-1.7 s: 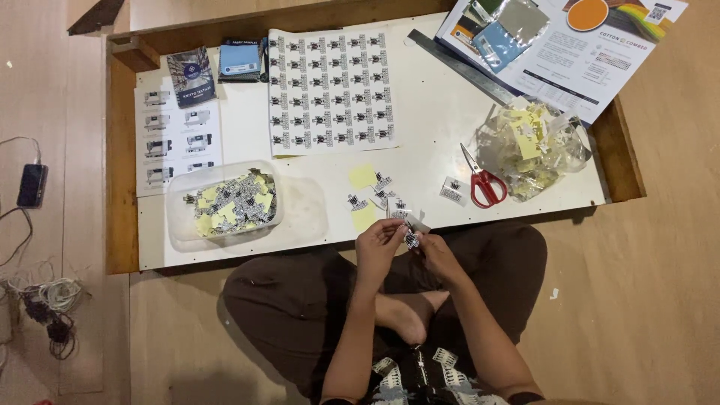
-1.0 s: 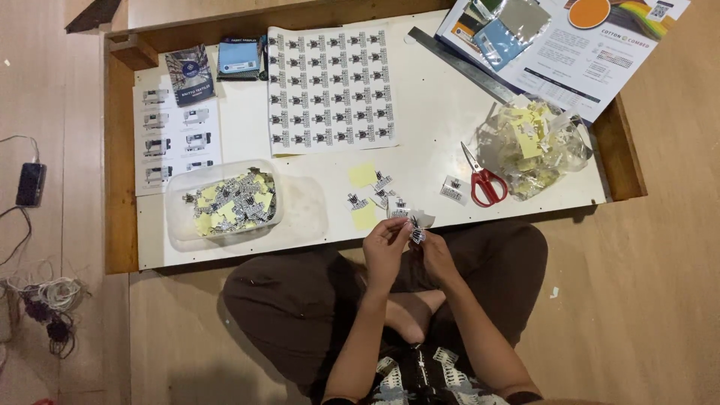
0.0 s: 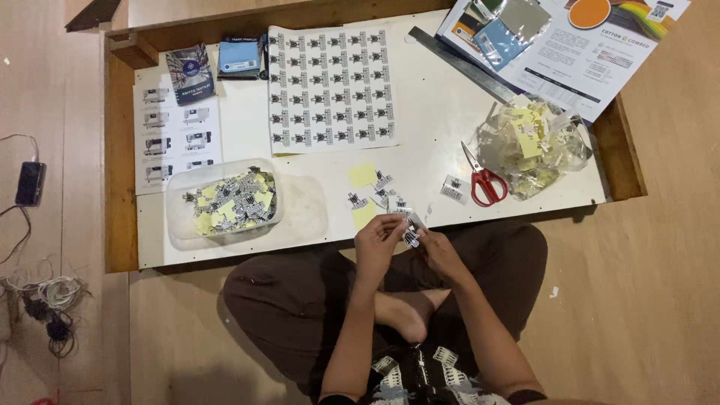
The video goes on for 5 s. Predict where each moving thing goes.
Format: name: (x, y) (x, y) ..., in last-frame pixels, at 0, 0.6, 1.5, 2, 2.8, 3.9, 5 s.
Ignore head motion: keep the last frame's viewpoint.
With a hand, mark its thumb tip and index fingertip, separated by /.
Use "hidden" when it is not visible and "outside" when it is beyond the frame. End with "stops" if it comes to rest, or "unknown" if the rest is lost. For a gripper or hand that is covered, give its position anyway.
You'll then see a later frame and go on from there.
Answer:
small black thread snips: (417, 234) (415, 229) (416, 231) (412, 225) (405, 208) (429, 198) (532, 126)
trimmed logo sticker with yellow backing: (411, 236) (406, 240) (409, 237) (403, 233) (386, 206) (364, 200) (360, 197)
left hand: (407, 224)/(402, 215) (408, 225)/(407, 219) (409, 224)/(408, 217) (404, 224)/(404, 219) (392, 203)/(394, 199) (374, 204)/(354, 187) (355, 196)/(353, 188)
right hand: (420, 231)/(427, 255) (419, 232)/(428, 256) (424, 232)/(414, 248) (415, 226)/(419, 250) (406, 211)/(410, 227) (425, 204)/(434, 200) (528, 137)/(540, 139)

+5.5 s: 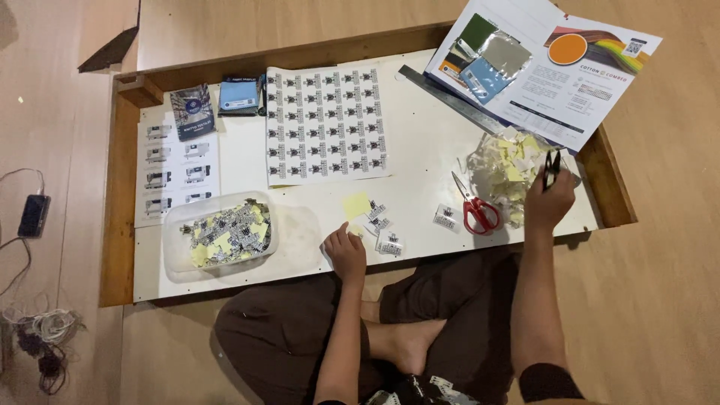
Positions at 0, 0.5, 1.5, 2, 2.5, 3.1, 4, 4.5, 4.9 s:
small black thread snips: (551, 169) (439, 233) (437, 234) (442, 238) (413, 251) (396, 265) (401, 273) stops
square white logo sticker: (390, 243) (390, 243) (407, 242) (409, 248) (381, 248) (380, 255) (377, 257) (375, 261) (377, 264)
left hand: (348, 233)/(347, 223) (340, 238)/(341, 235) (400, 245)/(399, 244) (396, 247)/(394, 243) (389, 250)/(383, 242) (389, 251)/(384, 246) (387, 261)/(382, 245) (392, 258)/(383, 252) (392, 256)/(382, 256)
right hand: (542, 166)/(550, 174) (431, 229)/(430, 231) (419, 236)/(421, 234) (422, 245)/(423, 241) (415, 243)/(399, 255) (399, 257)/(396, 275) (403, 263)/(400, 289) stops

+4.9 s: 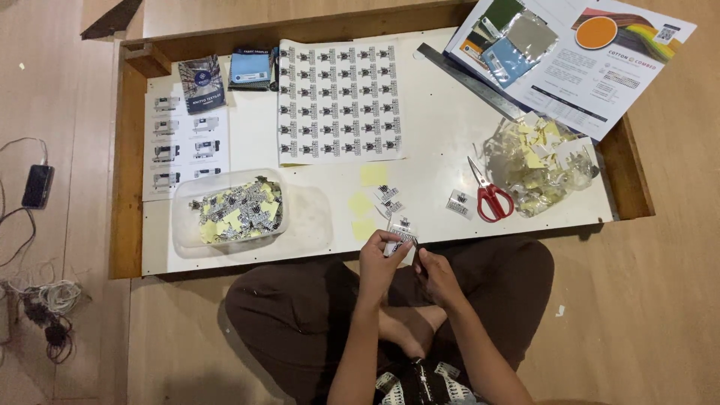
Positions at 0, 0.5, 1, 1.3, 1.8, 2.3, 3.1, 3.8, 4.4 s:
small black thread snips: (419, 254) (423, 252) (426, 250) (428, 249) (427, 251) (425, 252) (417, 249) (410, 245) (405, 245)
square white logo sticker: (399, 247) (403, 246) (409, 245) (410, 245) (410, 246) (408, 246) (396, 237) (390, 237) (386, 235)
left hand: (410, 241)/(399, 240) (414, 246)/(407, 236) (417, 245)/(412, 233) (419, 245)/(413, 233) (420, 247)/(414, 233) (417, 249)/(414, 233) (406, 239)/(398, 223) (398, 238)/(390, 220) (395, 235)/(387, 219)
right hand: (422, 248)/(419, 275) (427, 244)/(424, 270) (431, 245)/(424, 274) (433, 244)/(426, 268) (434, 245)/(428, 269) (431, 247)/(430, 273) (420, 247)/(421, 270) (412, 240)/(416, 264) (405, 237)/(409, 261)

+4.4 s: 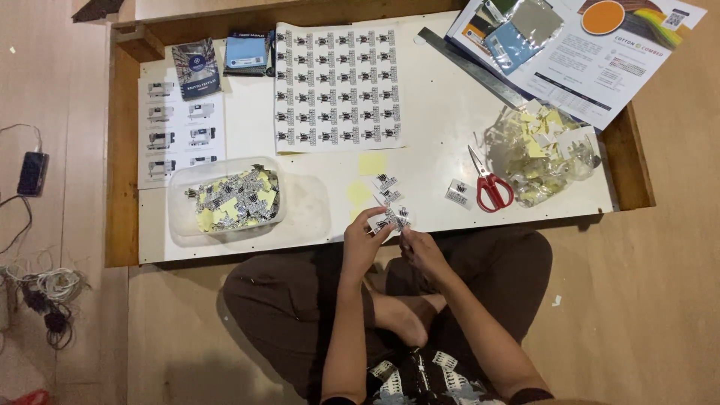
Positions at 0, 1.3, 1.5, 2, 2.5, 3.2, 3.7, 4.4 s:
small black thread snips: (403, 233) (404, 214) stops
square white logo sticker: (384, 223) (388, 202) (388, 202) (389, 205) (393, 204) (391, 209) (392, 215) (394, 214)
left hand: (393, 223)/(385, 206) (396, 201)/(385, 194) (398, 201)/(387, 194) (398, 205)/(388, 197) (400, 207)/(390, 199) (400, 205)/(381, 193) (404, 215)/(399, 205) (404, 209)/(393, 201)
right hand: (403, 225)/(407, 249) (404, 205)/(404, 226) (406, 206)/(406, 228) (405, 207)/(407, 228) (406, 207)/(410, 228) (415, 214)/(414, 237) (410, 220)/(411, 246) (411, 213)/(405, 239)

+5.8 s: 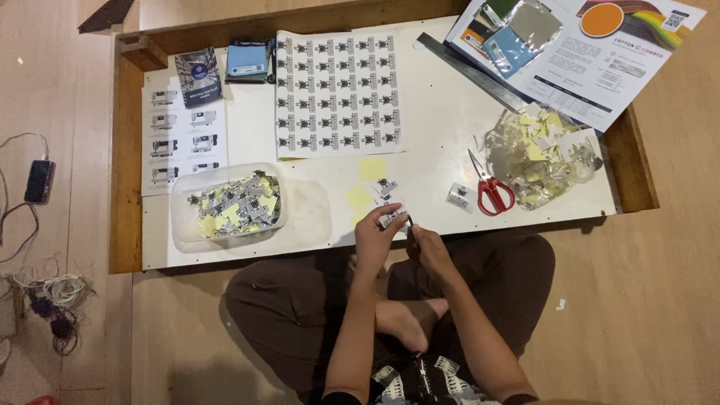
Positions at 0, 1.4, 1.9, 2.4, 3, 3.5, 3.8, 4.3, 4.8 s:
right hand: (416, 224)/(410, 249) (414, 219)/(412, 246) (414, 226)/(416, 254) (415, 228)/(424, 257) (414, 227)/(423, 253) (418, 223)/(419, 247) stops

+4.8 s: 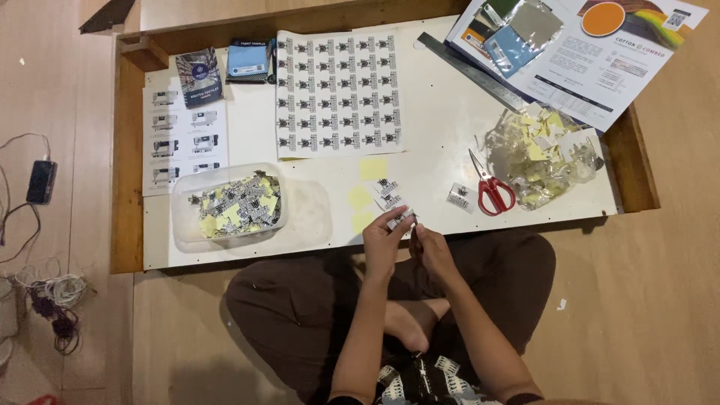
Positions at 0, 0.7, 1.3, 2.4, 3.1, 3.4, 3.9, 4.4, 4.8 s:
left hand: (412, 218)/(403, 203) (407, 222)/(406, 209) (405, 232)/(408, 217) (417, 223)/(411, 206) (416, 224)/(411, 208) (418, 222)/(413, 207) (409, 218)/(402, 214) (405, 225)/(399, 199) (406, 224)/(400, 197)
right hand: (419, 222)/(415, 248) (419, 228)/(421, 253) (417, 230)/(427, 256) (423, 225)/(421, 252) (425, 229)/(412, 246) stops

